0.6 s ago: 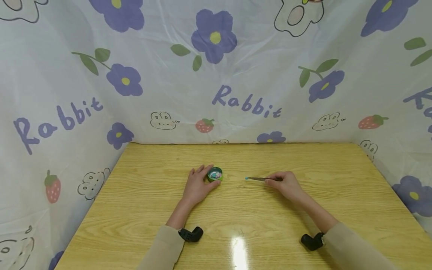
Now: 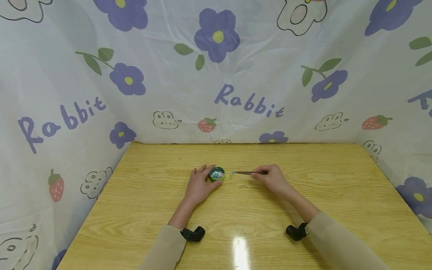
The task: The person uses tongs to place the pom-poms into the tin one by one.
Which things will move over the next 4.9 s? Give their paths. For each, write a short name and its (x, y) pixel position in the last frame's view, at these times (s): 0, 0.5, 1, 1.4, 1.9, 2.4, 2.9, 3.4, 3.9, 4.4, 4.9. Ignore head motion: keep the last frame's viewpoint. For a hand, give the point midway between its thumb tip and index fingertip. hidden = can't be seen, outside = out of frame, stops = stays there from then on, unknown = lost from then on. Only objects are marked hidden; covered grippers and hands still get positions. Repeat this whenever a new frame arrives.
metal tweezers: (250, 173) (245, 172) (241, 172) (238, 171) (236, 173) (239, 173) (246, 170) (256, 170) (266, 172) (274, 175) (278, 177)
small turquoise pom-pom: (232, 173) (227, 171) (223, 172) (221, 171) (219, 173) hidden hidden hidden hidden hidden hidden
right hand: (244, 174) (240, 173) (236, 173) (233, 173) (231, 174) (233, 173) (239, 171) (250, 171) (260, 173) (267, 176) (272, 179)

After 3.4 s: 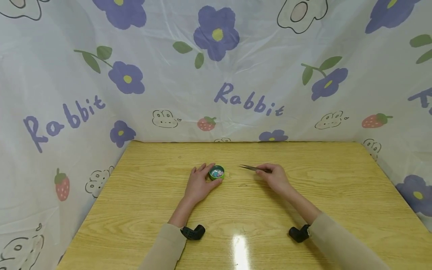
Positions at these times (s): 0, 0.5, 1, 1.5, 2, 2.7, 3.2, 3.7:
metal tweezers: (256, 169) (266, 170) (274, 174) (278, 176) (279, 176) (278, 176) (279, 177) hidden
right hand: (249, 169) (259, 172) (267, 174) (272, 177) stops

